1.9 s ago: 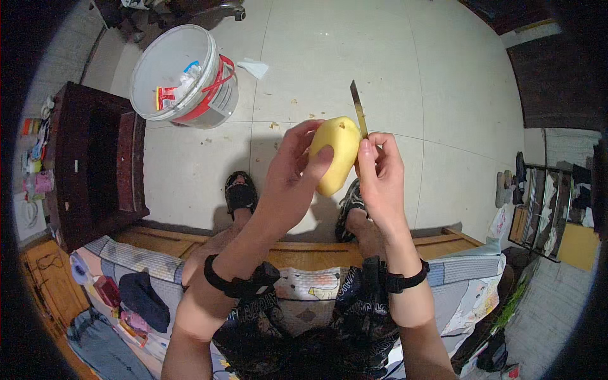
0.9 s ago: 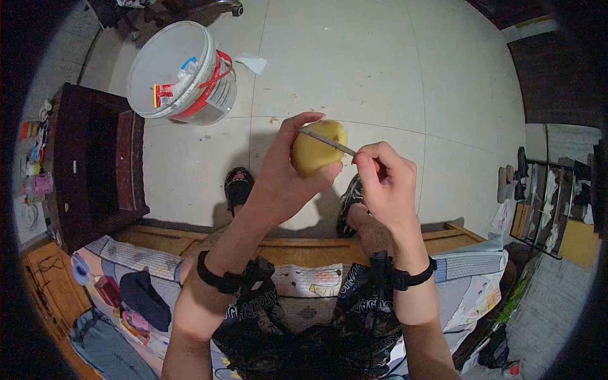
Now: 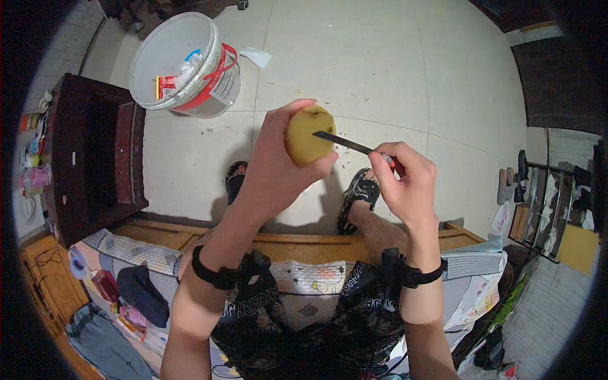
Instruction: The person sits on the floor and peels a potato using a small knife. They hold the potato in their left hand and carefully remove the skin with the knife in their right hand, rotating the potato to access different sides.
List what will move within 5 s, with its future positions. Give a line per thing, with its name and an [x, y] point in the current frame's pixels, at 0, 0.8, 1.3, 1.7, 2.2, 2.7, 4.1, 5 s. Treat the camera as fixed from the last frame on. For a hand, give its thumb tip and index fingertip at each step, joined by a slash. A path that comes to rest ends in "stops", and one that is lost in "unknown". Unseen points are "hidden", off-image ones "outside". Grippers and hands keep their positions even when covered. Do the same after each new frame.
peeled yellow potato: [310, 136] [300, 132] [300, 132] [299, 132] [302, 137] [301, 139] [306, 147] [296, 133]
small knife with orange handle: [361, 149] [364, 154] [366, 155] [363, 155] [362, 161] [355, 165] [365, 169] [348, 161]
left hand: [329, 156]/[308, 105] [321, 153]/[296, 100] [320, 153]/[298, 100] [313, 154]/[299, 99] [307, 159]/[303, 106] [305, 160]/[305, 108] [319, 173]/[320, 115] [305, 152]/[292, 102]
right hand: [366, 155]/[375, 156] [371, 162]/[382, 165] [374, 163]/[382, 168] [372, 165]/[381, 170] [372, 169]/[383, 174] [365, 171]/[380, 183] [373, 175]/[381, 180] [358, 172]/[364, 177]

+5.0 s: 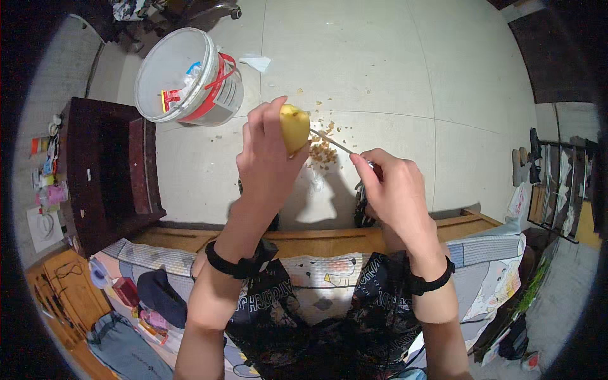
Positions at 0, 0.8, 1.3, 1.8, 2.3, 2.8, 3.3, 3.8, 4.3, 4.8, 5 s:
peeled yellow potato: [293, 128] [311, 137] [327, 147] [316, 115] [298, 106] [269, 104] [245, 103] [243, 104] [244, 104] stops
small knife with orange handle: [345, 150] [403, 114] [368, 122] [378, 111] [354, 124] [342, 133] [323, 137] [325, 140] stops
left hand: [304, 146]/[284, 99] [327, 152]/[319, 115] [322, 138]/[325, 117] [327, 129]/[312, 109] [295, 113]/[295, 103] [267, 106]/[267, 99] [246, 94]/[247, 92] [249, 96]/[243, 90] [250, 97]/[243, 92] [268, 101]/[238, 94] [268, 102]/[238, 96]
right hand: [355, 159]/[364, 165] [382, 139]/[379, 126] [338, 166]/[339, 126] [331, 135]/[347, 111] [313, 144]/[337, 104] [351, 144]/[345, 130] [338, 151]/[334, 133] [338, 152]/[337, 142] [341, 151]/[340, 142] [340, 154]/[338, 149] [341, 153]/[338, 149]

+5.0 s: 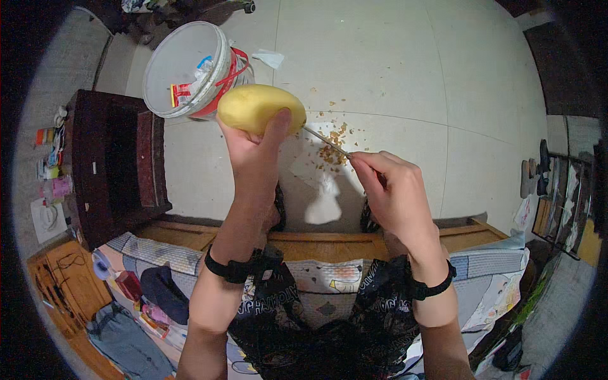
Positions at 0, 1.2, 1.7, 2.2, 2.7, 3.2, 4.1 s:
peeled yellow potato: [261, 109] [267, 112] [302, 127] [350, 162] [363, 147] [330, 134] [296, 114]
small knife with orange handle: [342, 152] [342, 153] [370, 122] [381, 133] [395, 124] [388, 126] [353, 162]
left hand: [283, 108]/[251, 98] [280, 100]/[266, 99] [309, 121]/[301, 113] [344, 151]/[334, 118] [381, 186]/[356, 112] [353, 158]/[325, 109] [317, 142]/[289, 89]
right hand: [357, 165]/[354, 160] [355, 171]/[354, 156] [357, 149]/[355, 132] [369, 139]/[349, 148] [392, 125]/[375, 153] [398, 127]/[372, 120] [369, 182]/[364, 149]

